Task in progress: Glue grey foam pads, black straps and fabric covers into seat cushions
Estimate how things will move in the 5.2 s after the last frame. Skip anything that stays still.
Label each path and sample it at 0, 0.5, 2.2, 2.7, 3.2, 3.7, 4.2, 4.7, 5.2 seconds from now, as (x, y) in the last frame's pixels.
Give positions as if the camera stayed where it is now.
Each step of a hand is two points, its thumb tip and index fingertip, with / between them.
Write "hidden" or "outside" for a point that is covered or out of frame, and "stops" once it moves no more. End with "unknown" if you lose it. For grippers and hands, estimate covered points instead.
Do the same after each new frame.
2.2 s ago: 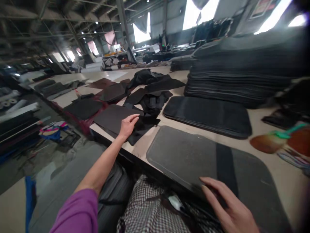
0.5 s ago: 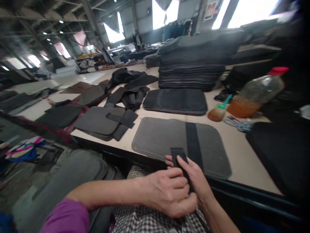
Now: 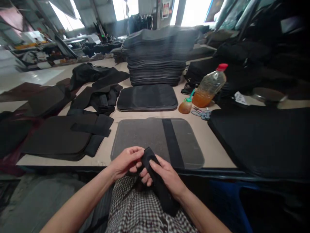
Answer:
black strap: (159, 180) (139, 155) (136, 143) (131, 141) (132, 140) stops
left hand: (144, 151)/(145, 153) (130, 128)/(129, 131) (133, 125)/(135, 123) (132, 125)/(134, 124) (132, 125)/(135, 124) (133, 125)/(135, 123) (134, 127)/(136, 123) stops

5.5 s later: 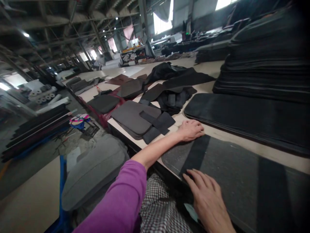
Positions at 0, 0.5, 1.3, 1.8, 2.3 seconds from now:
black strap: (196, 155) (210, 164) stops
left hand: (204, 135)/(204, 131) (212, 149)/(215, 147) (296, 228)/(298, 222) outside outside
right hand: (197, 190)/(183, 176) outside unknown

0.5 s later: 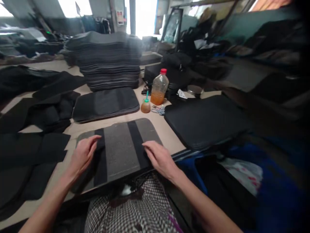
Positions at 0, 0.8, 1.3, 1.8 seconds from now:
black fabric cover with printed lettering: (206, 120) (213, 119) (213, 119) (218, 121)
left hand: (96, 143)/(100, 138) (137, 152)/(138, 147) (151, 149)/(152, 146) (161, 149)/(161, 148)
right hand: (148, 150)/(142, 145) (187, 137)/(185, 133) (192, 133)/(190, 132) (196, 133)/(200, 132)

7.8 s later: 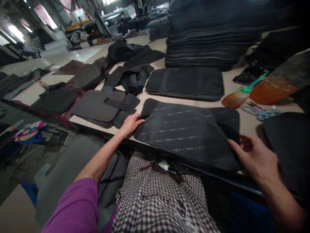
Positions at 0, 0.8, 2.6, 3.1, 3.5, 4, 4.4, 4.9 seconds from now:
black fabric cover with printed lettering: (186, 133) (183, 129) outside outside hidden hidden hidden hidden
black fabric cover with printed lettering: (288, 148) (288, 148) (288, 148) (288, 148) (288, 148) outside outside outside
left hand: (144, 120)/(139, 122) (144, 118)/(140, 119) (269, 230)/(260, 222) outside/(270, 231) outside/(268, 229) (289, 225)/(276, 219) outside/(297, 193) outside

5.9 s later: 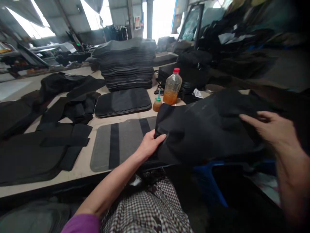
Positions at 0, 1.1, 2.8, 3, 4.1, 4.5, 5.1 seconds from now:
black fabric cover with printed lettering: (206, 128) (131, 143) (140, 141) (139, 140) (135, 143) (136, 144) (135, 146)
left hand: (167, 136)/(165, 134) (101, 146)/(96, 145) (99, 147)/(95, 151) (100, 147)/(95, 151) (114, 142)/(112, 131) (125, 137)/(124, 126) (122, 135)/(120, 125)
right hand: (238, 115)/(244, 114) (166, 132)/(170, 134) (163, 134)/(168, 135) unknown

